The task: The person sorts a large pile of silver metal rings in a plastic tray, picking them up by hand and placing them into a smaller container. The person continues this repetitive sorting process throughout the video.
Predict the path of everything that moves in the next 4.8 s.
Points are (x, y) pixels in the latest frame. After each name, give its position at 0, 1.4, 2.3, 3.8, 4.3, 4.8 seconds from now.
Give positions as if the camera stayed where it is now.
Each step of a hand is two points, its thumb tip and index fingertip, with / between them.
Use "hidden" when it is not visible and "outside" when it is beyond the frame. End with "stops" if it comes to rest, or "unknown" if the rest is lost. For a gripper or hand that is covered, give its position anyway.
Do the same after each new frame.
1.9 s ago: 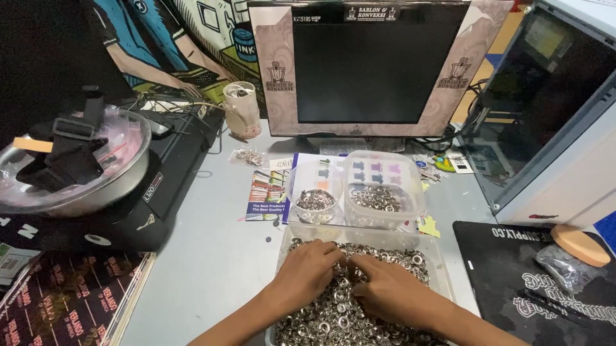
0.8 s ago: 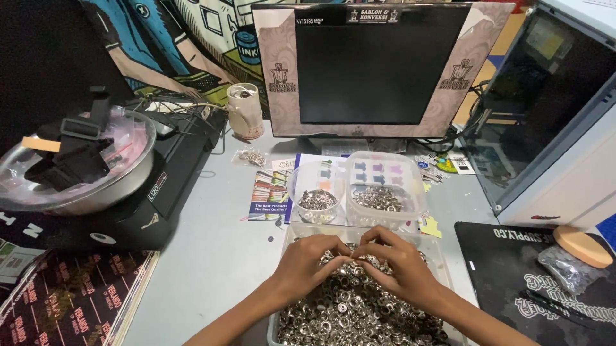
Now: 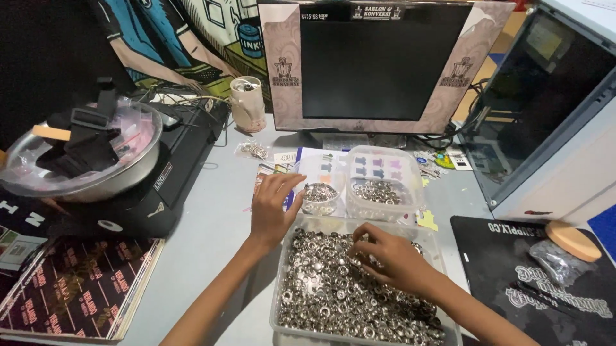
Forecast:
left hand: (303, 192)/(304, 177) (328, 217)/(329, 213) (336, 224)/(343, 222) (324, 208)/(328, 196) (325, 227)/(339, 213) (327, 224)/(334, 217)

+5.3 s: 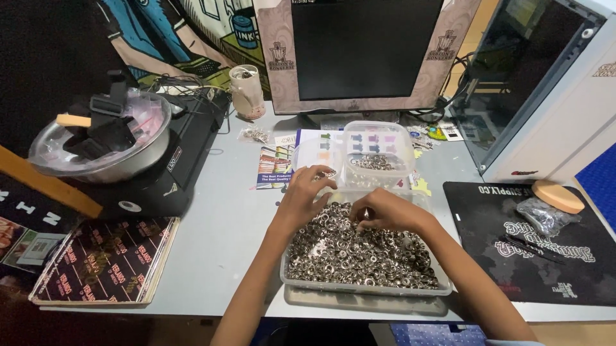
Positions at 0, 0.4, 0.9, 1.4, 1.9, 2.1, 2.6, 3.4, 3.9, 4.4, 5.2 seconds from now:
small silver metal ring: hidden hidden hidden hidden hidden hidden (348, 212) (347, 205) (346, 206) (374, 165) hidden
left hand: (328, 195)/(334, 188) (329, 194)/(335, 189) (337, 197)/(341, 194) (342, 250)/(349, 230) (332, 225)/(336, 222) (334, 218)/(342, 206) (341, 218)/(346, 208) (339, 212)/(344, 204) (344, 208)/(346, 198) (332, 234)/(339, 227) (331, 226)/(334, 224)
right hand: (357, 228)/(352, 221) (358, 207)/(345, 199) (394, 168)/(387, 156) (375, 262)/(363, 253) (363, 213)/(363, 207) (351, 209)/(346, 207) (349, 218)/(349, 212) (356, 201)/(351, 205) (354, 209)/(349, 206) (375, 168)/(372, 163) (363, 228)/(358, 224)

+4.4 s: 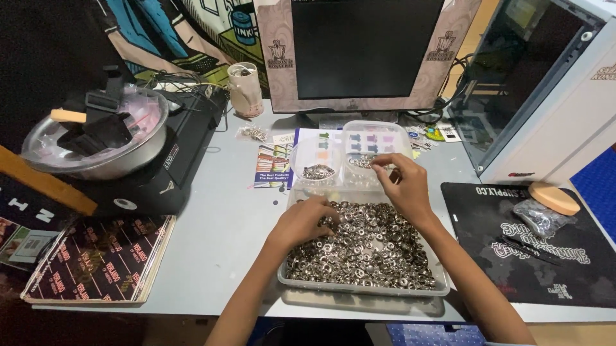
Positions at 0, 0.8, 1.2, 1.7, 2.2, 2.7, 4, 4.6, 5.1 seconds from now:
left hand: (331, 234)/(337, 227) (329, 226)/(333, 224) (340, 224)/(342, 214) (343, 228)/(345, 223) (341, 226)/(344, 218) (331, 235)/(334, 231) (329, 223)/(337, 218) (331, 221)/(339, 215) (329, 228)/(336, 221)
right hand: (374, 168)/(371, 163) (361, 228)/(356, 224) (351, 222)/(343, 214) (350, 220)/(342, 217) (350, 224)/(347, 219) (377, 170)/(371, 157) (368, 207)/(352, 198) (360, 239)/(355, 230) (359, 244)/(354, 230)

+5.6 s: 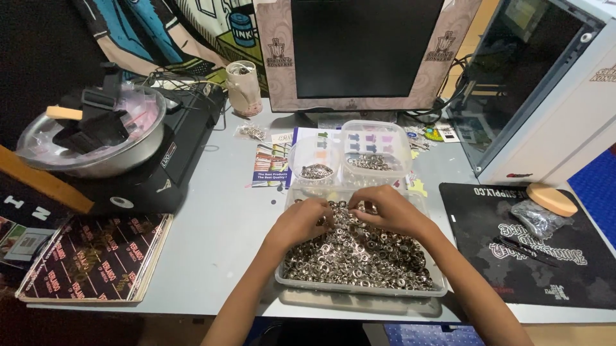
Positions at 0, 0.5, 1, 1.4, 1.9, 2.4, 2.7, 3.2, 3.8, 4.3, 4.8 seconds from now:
handful of silver metal rings: hidden hidden hidden hidden hidden (353, 226) (348, 206) hidden hidden hidden hidden
left hand: (327, 231)/(329, 229) (327, 231)/(331, 224) (332, 226)/(335, 212) (340, 258)/(332, 224) (338, 287)/(329, 248) (343, 248)/(350, 218) (336, 217)/(343, 201) (337, 214)/(341, 209) (333, 210)/(346, 197) (333, 213)/(345, 198) (336, 211)/(343, 203)
right hand: (353, 213)/(345, 208) (375, 176)/(368, 170) (364, 195)/(357, 190) (374, 240)/(368, 223) (365, 271)/(362, 251) (349, 235)/(343, 214) (349, 208)/(343, 198) (351, 203)/(343, 200) (364, 199)/(350, 193) (360, 196)/(350, 189) (360, 220)/(364, 217)

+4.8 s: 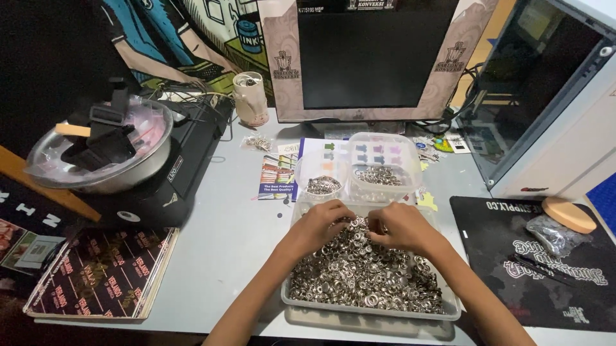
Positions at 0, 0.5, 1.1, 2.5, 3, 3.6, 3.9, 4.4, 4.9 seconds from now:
left hand: (344, 227)/(352, 218) (348, 235)/(353, 225) (352, 230)/(354, 216) (330, 197)/(330, 193) (329, 193)/(333, 187) (349, 252)/(354, 223) (341, 254)/(353, 227) (355, 212)/(353, 205) (363, 222)/(362, 206)
right hand: (369, 235)/(373, 233) (371, 234)/(364, 225) (366, 222)/(356, 214) (365, 221)/(361, 216) (358, 229)/(351, 216) (369, 251)/(364, 255) (362, 238)/(357, 234) (363, 202)/(355, 200) (362, 215)/(362, 214)

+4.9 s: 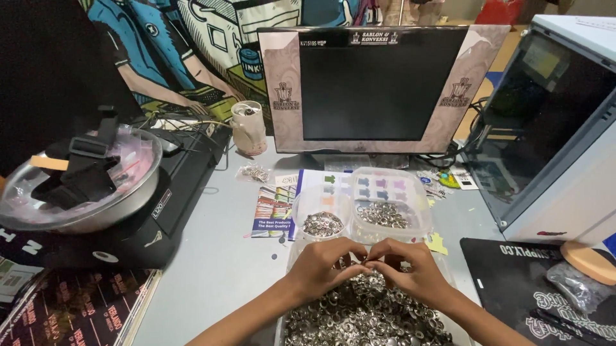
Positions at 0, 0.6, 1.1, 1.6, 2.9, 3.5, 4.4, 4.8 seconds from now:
small silver metal ring: (365, 263) (355, 244) hidden hidden hidden hidden hidden hidden
left hand: (369, 274)/(368, 254) (355, 247)/(354, 243) (341, 232)/(340, 219) (359, 276)/(359, 271) (360, 272)/(361, 253) (355, 262)/(353, 258) (357, 252)/(356, 237) (361, 270)/(362, 257)
right hand: (368, 266)/(368, 264) (372, 267)/(363, 268) (354, 303)/(339, 286) (368, 309)/(366, 315) (365, 265)/(359, 260) (372, 278)/(363, 275) (364, 278)/(359, 274) (365, 270)/(366, 261)

